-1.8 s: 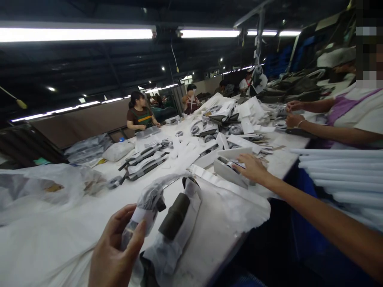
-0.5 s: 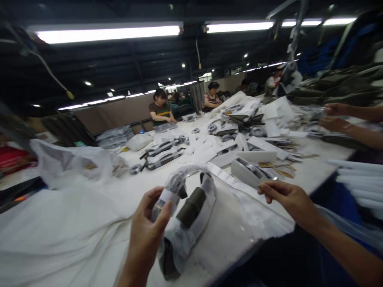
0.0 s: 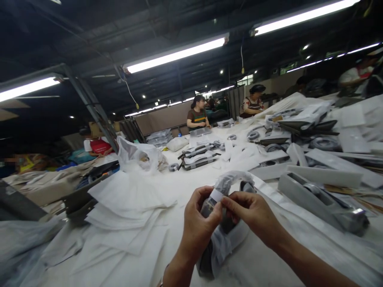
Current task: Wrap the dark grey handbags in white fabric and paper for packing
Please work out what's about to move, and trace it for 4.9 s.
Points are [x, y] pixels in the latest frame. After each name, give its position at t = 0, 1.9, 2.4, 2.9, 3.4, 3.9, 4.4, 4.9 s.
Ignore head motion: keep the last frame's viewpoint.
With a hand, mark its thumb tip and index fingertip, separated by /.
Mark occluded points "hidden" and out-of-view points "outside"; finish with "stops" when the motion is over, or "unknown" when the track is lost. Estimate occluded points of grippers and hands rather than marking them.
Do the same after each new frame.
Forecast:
dark grey handbag wrapped in white: [227, 227] [215, 216] [215, 216] [222, 224] [238, 244] [238, 244] [238, 244] [236, 257]
hang tag with string: hidden hidden [350, 190] outside [321, 255] outside [251, 263] [224, 234]
right hand: [220, 200]/[224, 211] [334, 193]/[321, 189] [362, 202]/[368, 205] [371, 153]/[364, 159] [321, 224]/[308, 229] outside/[273, 256] [244, 252]/[246, 263] [215, 229]/[208, 228]

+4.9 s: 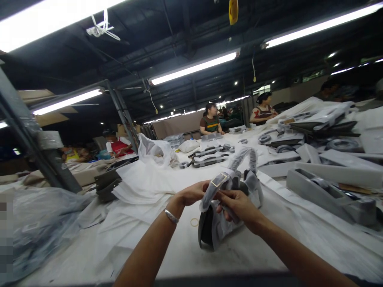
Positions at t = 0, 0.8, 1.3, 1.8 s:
dark grey handbag wrapped in white: [229, 207] [223, 216] stops
hang tag with string: [223, 199] [229, 210] [205, 193] [203, 207]
left hand: [220, 203]/[223, 194] [200, 196]/[199, 181] [208, 196]/[205, 178] [199, 207]/[196, 190]
right hand: [214, 192]/[210, 197] [224, 209]/[221, 206] [210, 193]/[198, 171] [212, 196]/[197, 185]

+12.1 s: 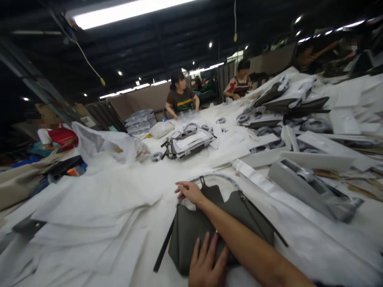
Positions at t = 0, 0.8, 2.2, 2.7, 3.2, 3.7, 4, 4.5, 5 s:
dark grey handbag: [215, 227] [206, 226] [217, 219] [216, 223] [216, 226] [215, 231] stops
white wrapping sheet: hidden hidden [150, 188] [143, 163] [207, 225] [210, 230] [209, 230] [214, 236] [215, 234]
left hand: [223, 265]/[229, 250] [221, 264]/[226, 249] [231, 247]/[220, 241] unknown
right hand: [178, 187]/[174, 186] [215, 237]/[220, 235] [159, 190]/[166, 177] [171, 165]/[165, 158] [239, 249]/[228, 239] [220, 251]/[204, 226] [220, 252]/[202, 228] [224, 262]/[205, 235] [224, 262]/[205, 232]

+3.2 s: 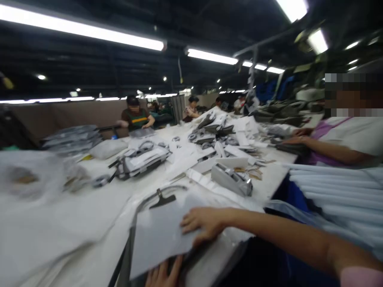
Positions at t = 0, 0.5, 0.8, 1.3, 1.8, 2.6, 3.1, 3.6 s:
white wrapping sheet: [165, 231] [168, 235] [167, 236] [171, 238] [172, 236] [176, 233] stops
right hand: [192, 239]/[184, 237] [177, 251]/[162, 234] [177, 252]/[160, 237] [181, 259]/[162, 242] [181, 259]/[163, 239] [182, 241]/[174, 235] [182, 239]/[176, 242] [184, 236]/[176, 240]

